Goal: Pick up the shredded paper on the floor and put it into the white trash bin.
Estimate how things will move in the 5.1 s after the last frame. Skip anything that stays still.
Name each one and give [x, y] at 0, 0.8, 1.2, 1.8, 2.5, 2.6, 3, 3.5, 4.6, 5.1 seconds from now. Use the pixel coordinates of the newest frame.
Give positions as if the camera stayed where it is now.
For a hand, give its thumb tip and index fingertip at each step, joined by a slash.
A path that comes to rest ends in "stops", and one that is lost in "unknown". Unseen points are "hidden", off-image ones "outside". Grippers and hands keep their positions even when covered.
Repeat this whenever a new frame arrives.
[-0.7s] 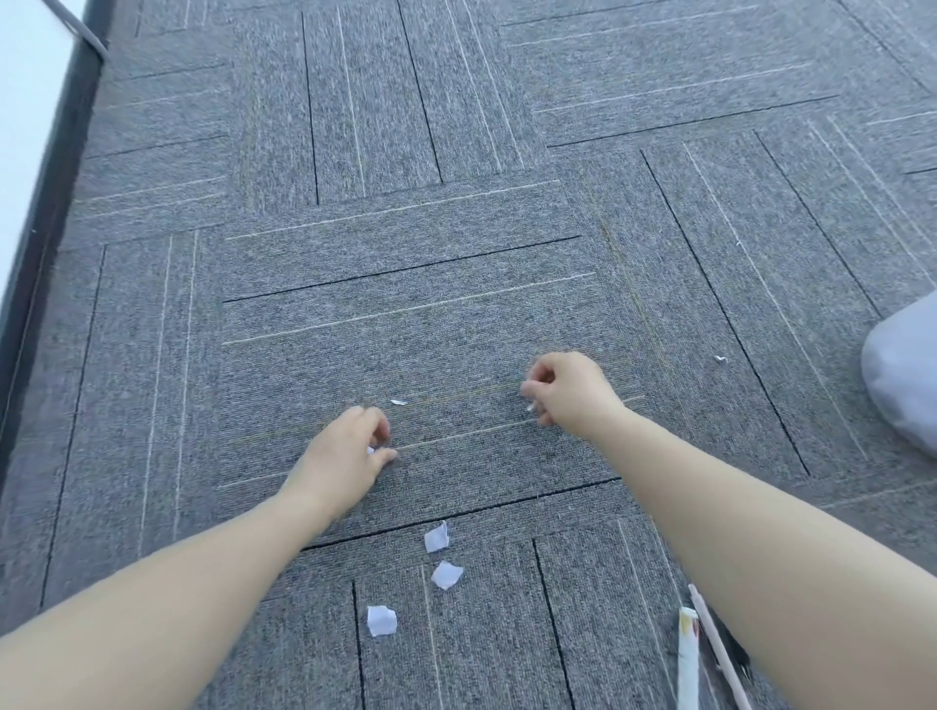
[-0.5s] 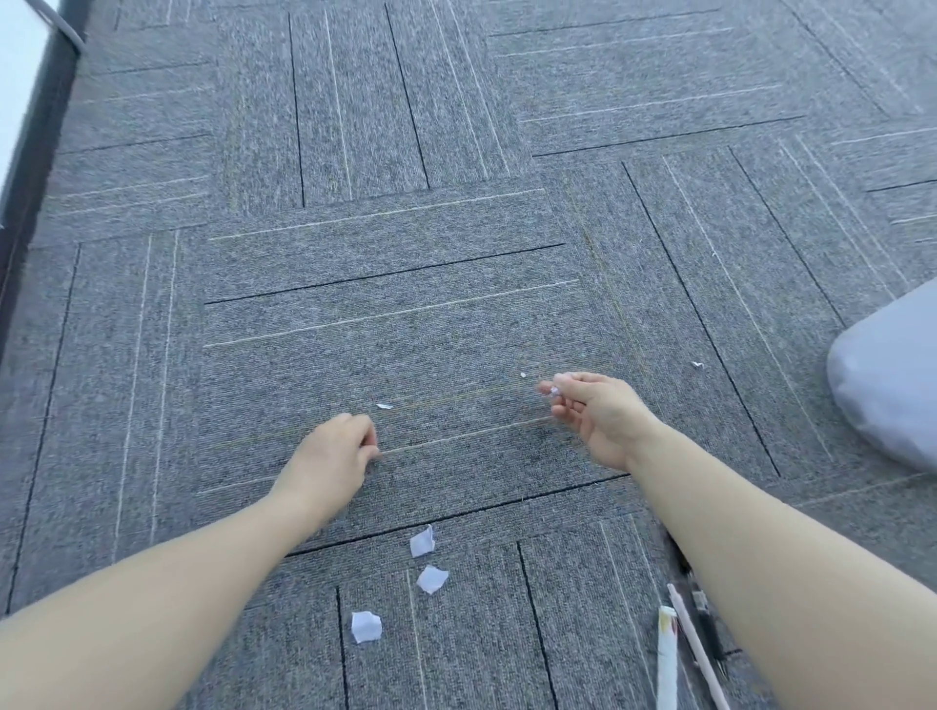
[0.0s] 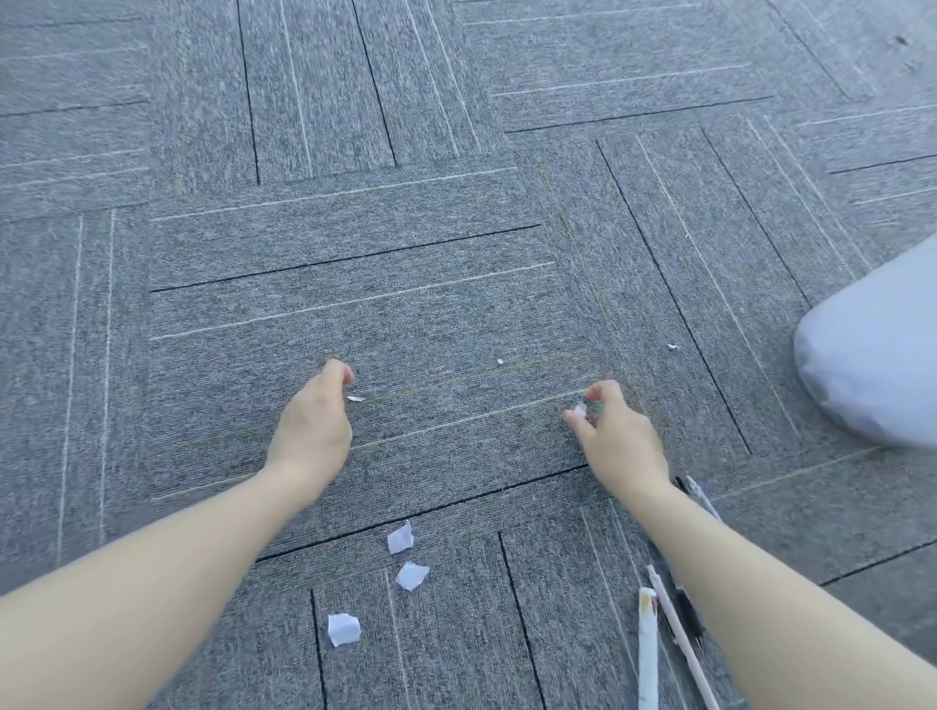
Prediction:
tiny white paper scrap: [580, 411] [570, 392] [564, 382] hidden hidden hidden hidden hidden hidden hidden
left hand: [329, 393]/[347, 382] [341, 392]/[333, 405] [343, 401]/[364, 404] [535, 374]/[548, 388] [397, 488]/[400, 497] [373, 557]/[363, 543] [359, 622]/[341, 608] [329, 552]/[339, 548] outside [756, 480]/[739, 471]
right hand: [574, 406]/[588, 405] [501, 355]/[507, 358] [547, 361]/[557, 368] [673, 341]/[676, 338] [482, 488]/[464, 497] [442, 511]/[427, 526] [406, 536]/[407, 537] [430, 578]/[407, 570] outside [845, 429]/[828, 434]

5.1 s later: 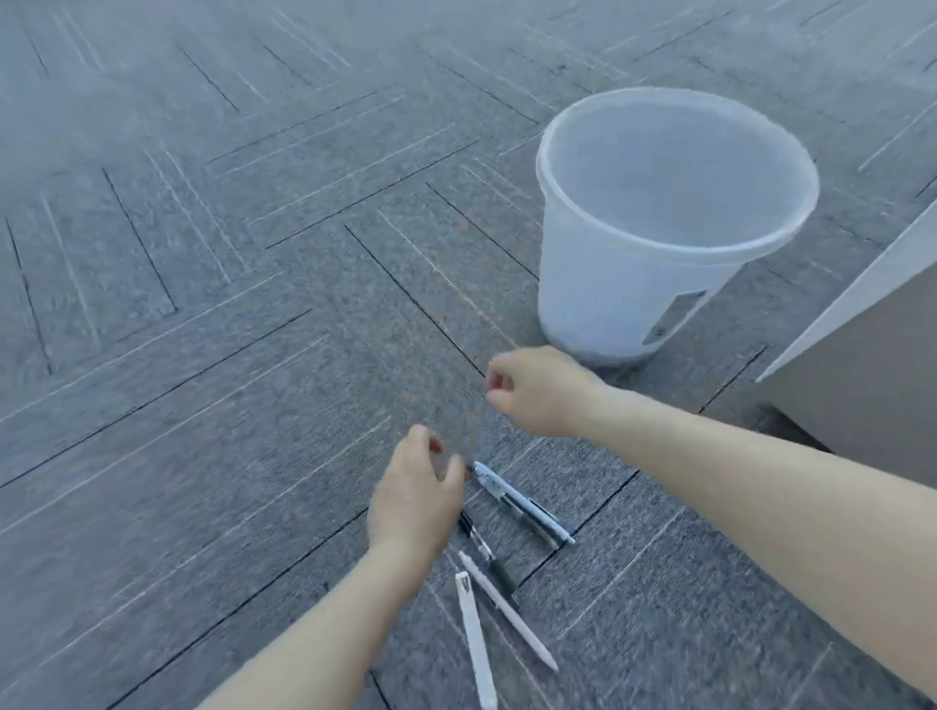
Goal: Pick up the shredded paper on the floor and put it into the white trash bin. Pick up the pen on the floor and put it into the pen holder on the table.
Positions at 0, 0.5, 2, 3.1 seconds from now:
thick white pen: [476, 640] [476, 655] [478, 560] hidden
black pen: [486, 553] [486, 553] [517, 523] hidden
light blue and grey pens: [523, 504] [515, 503] [498, 451] hidden
left hand: [456, 451]/[444, 451] [464, 614]/[455, 627] [480, 580]/[466, 587] unknown
right hand: [494, 386]/[495, 393] [499, 500]/[515, 484] [496, 472]/[504, 479] unknown

